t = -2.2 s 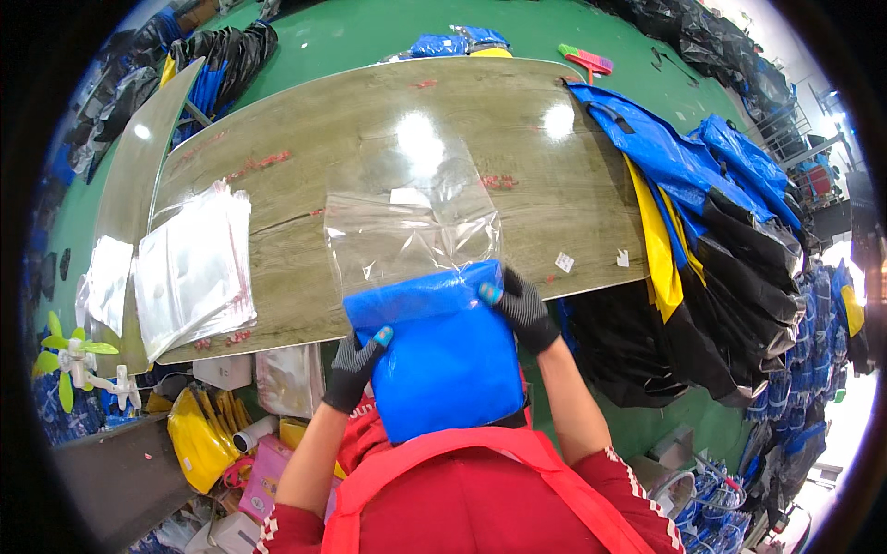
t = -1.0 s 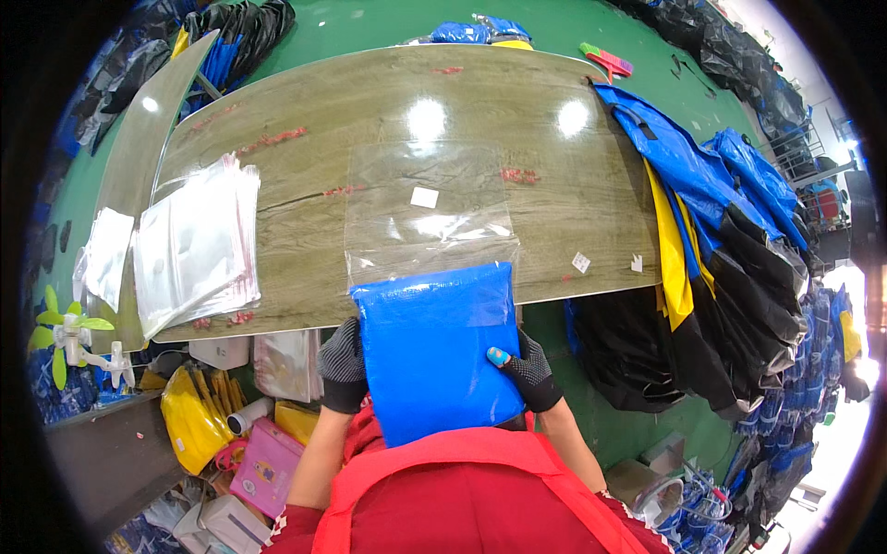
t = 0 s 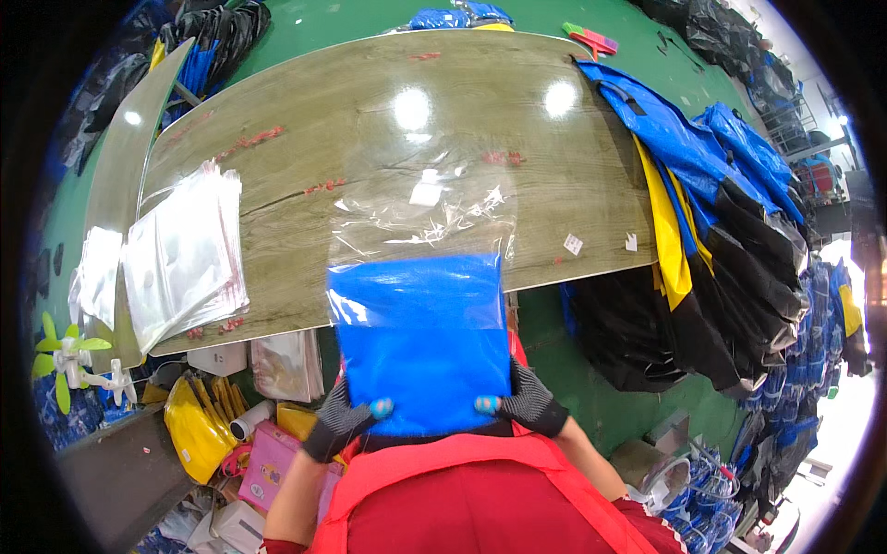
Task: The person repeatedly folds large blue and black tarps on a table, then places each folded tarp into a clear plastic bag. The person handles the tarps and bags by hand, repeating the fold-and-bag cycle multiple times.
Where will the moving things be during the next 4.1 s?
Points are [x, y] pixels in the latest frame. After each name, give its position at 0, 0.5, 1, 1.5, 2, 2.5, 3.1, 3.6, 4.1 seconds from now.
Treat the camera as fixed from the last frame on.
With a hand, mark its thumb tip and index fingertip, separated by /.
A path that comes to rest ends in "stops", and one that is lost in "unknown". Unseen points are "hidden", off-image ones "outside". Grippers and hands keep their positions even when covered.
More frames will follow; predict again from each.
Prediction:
folded blue and black tarp: [423, 346] [440, 349] [415, 356] [440, 339] [432, 355] [443, 348] [429, 344] [427, 355] [429, 357]
clear plastic bag: [421, 242] [419, 248] [404, 268] [443, 283] [439, 273] [446, 288] [428, 289] [424, 297] [422, 303]
left hand: [389, 404]/[378, 367] [381, 357]/[385, 348] [373, 364]/[372, 327] [399, 393]/[390, 359] [378, 344]/[378, 327] [366, 385]/[376, 374] [386, 382]/[367, 341] [376, 357]/[373, 332] [371, 349]/[373, 325]
right hand: [478, 390]/[482, 356] [484, 390]/[486, 360] [476, 361]/[473, 326] [473, 404]/[475, 368] [490, 342]/[484, 309] [501, 364]/[500, 333] [472, 402]/[482, 354] [489, 363]/[477, 332] [489, 346]/[482, 319]

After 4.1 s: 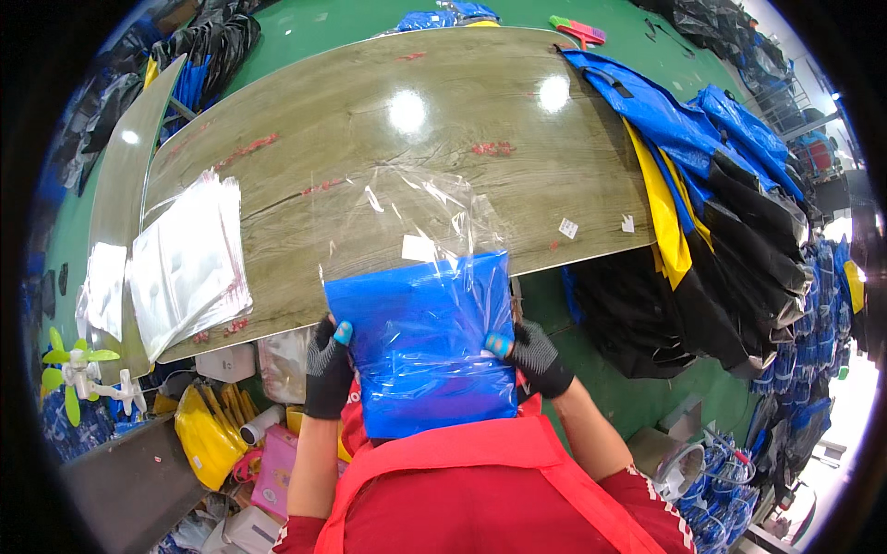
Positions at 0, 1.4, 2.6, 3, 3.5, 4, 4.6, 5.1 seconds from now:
folded blue and black tarp: [430, 346] [444, 344] [422, 269] [421, 305] [415, 322] [411, 321] [410, 320] [416, 327]
clear plastic bag: [420, 294] [441, 319] [422, 289] [427, 335] [418, 337] [412, 335] [410, 330] [416, 324]
left hand: [371, 341]/[374, 318] [389, 343]/[387, 316] [343, 295]/[306, 245] [408, 317]/[379, 268] [371, 303]/[376, 293] [374, 292]/[357, 247] [339, 274]/[336, 262] [332, 260]/[336, 265]
right hand: [488, 332]/[482, 307] [506, 311]/[496, 293] [486, 250]/[505, 178] [435, 311]/[434, 208] [421, 284]/[437, 234] [406, 271]/[397, 218] [456, 241]/[441, 228] [474, 227]/[462, 228]

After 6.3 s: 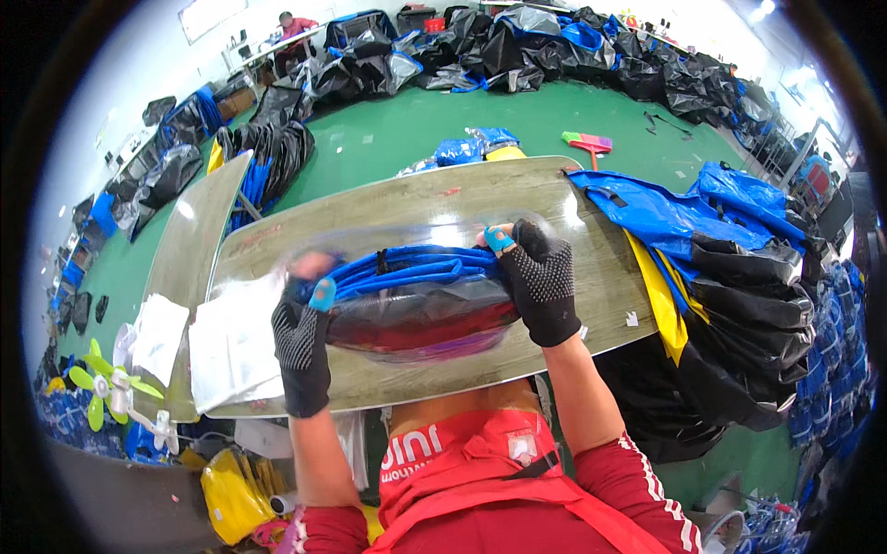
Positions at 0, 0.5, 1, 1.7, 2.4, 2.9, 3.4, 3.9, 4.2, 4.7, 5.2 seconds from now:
folded blue and black tarp: [416, 298] [454, 383] [455, 406] [456, 403] [457, 396] [450, 409] hidden hidden hidden hidden hidden
clear plastic bag: [416, 298] [451, 371] [453, 392] [455, 391] [456, 393] [450, 404] hidden hidden hidden hidden hidden
large blue and black tarp: [693, 247] [693, 247] [693, 247] [693, 247] [693, 247] [693, 247] [477, 296] [433, 341] [437, 340] stops
left hand: [325, 284]/[325, 276] [380, 318]/[396, 325] [386, 311]/[402, 312] [376, 313]/[386, 314] [354, 390]/[383, 380] [387, 359]/[393, 358] [339, 252]/[348, 243] [294, 343]/[288, 311] [320, 320]/[307, 314] [302, 326]/[295, 333] [305, 307]/[291, 282]
right hand: [496, 236]/[488, 246] [488, 305]/[492, 306] [463, 293]/[455, 282] [523, 275]/[525, 271] [525, 362]/[506, 339] [650, 216]/[654, 206] [539, 475]/[519, 458] [561, 283]/[581, 281] [572, 281]/[577, 275] [587, 260]/[584, 244] [589, 314]/[594, 281]

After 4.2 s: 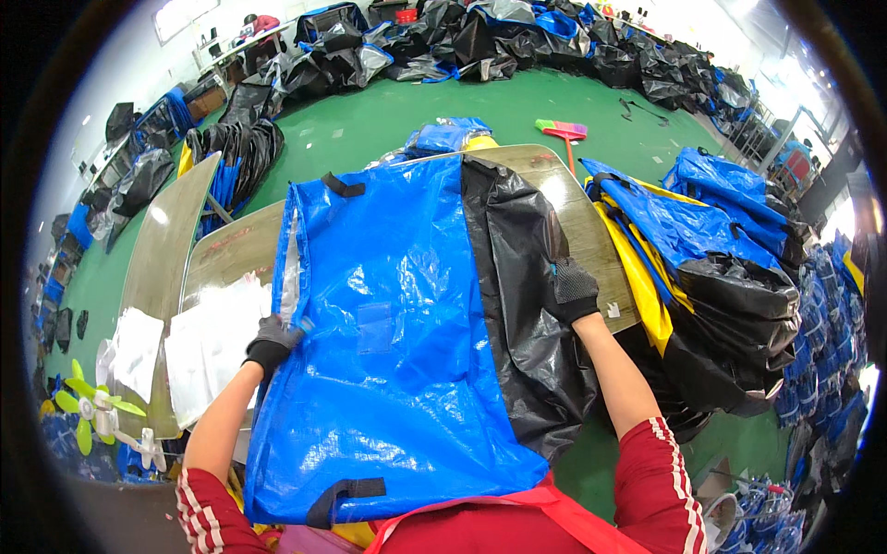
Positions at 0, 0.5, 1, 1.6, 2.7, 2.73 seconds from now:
large blue and black tarp: [413, 339] [417, 339] [414, 341] [439, 341] stops
left hand: [293, 325]/[280, 319] [275, 333]/[269, 339] [276, 313]/[261, 288] [461, 326]/[458, 307] [365, 242]/[348, 215] [393, 261]/[384, 231]
right hand: [550, 272]/[554, 266] [565, 253]/[562, 235] [568, 306]/[572, 272] [537, 250]/[548, 217] [525, 219]/[524, 197] [519, 213]/[521, 188]

